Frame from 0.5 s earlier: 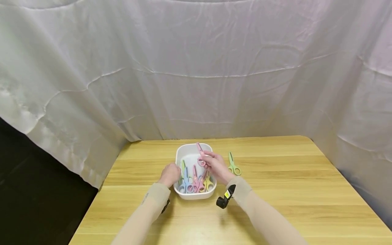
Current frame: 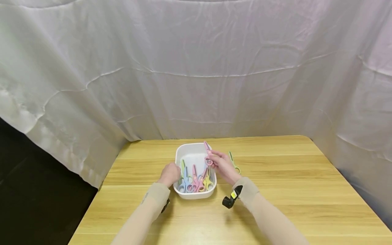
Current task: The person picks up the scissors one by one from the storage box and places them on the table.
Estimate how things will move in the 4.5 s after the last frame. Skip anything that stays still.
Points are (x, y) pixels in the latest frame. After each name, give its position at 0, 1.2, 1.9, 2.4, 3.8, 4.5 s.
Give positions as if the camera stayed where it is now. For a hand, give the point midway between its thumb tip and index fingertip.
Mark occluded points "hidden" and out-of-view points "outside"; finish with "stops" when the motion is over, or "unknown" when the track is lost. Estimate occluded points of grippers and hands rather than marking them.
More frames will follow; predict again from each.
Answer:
pink craft scissors: (209, 154) (230, 157) (245, 159) (251, 162) stops
right hand: (209, 154) (230, 157) (245, 159) (251, 161) (250, 164) (250, 166)

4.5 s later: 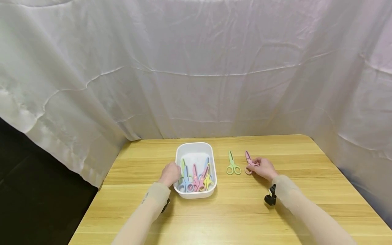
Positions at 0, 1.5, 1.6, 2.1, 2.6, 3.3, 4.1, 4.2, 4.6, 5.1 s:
right hand: (250, 166) (251, 166) (251, 166) (251, 167) (252, 167) (252, 164) (251, 161) (250, 160) (245, 156) (230, 153)

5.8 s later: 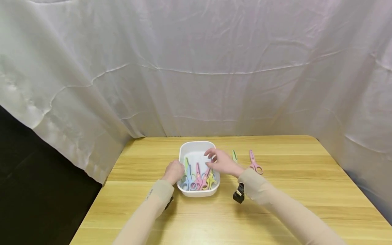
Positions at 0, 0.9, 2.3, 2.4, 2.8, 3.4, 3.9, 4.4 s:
right hand: (207, 161) (198, 183) (196, 182) (195, 180) (193, 177) (194, 177) (195, 176) (198, 176)

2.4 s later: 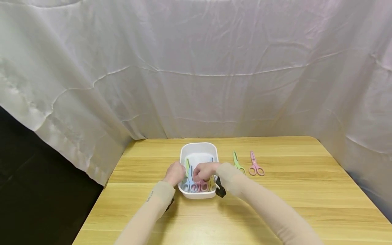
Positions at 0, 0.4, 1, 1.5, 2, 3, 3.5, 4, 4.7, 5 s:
pink craft scissors: (204, 184) (204, 184) (203, 181) (203, 180) (203, 179) (202, 178) (202, 178) (202, 173) (202, 170) (201, 166)
right hand: (196, 182) (194, 178) (195, 178) (195, 178) (198, 177) (202, 165) (203, 166) (200, 169) (201, 166) (201, 160)

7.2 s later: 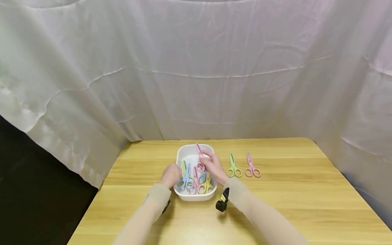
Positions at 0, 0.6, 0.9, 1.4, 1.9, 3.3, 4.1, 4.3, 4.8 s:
pink craft scissors: (202, 159) (215, 157) (223, 156) (233, 157) (243, 157) (273, 166) stops
right hand: (202, 154) (215, 154) (222, 153) (232, 153) (243, 154) (273, 163) stops

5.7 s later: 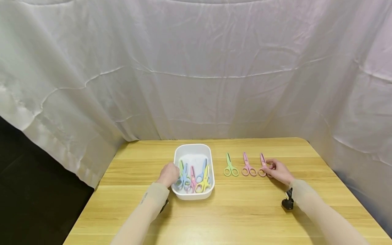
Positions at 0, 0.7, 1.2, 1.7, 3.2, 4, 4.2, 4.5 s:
right hand: (265, 166) (265, 165) (267, 166) (267, 165) (265, 153) (223, 152) (215, 154) (204, 159)

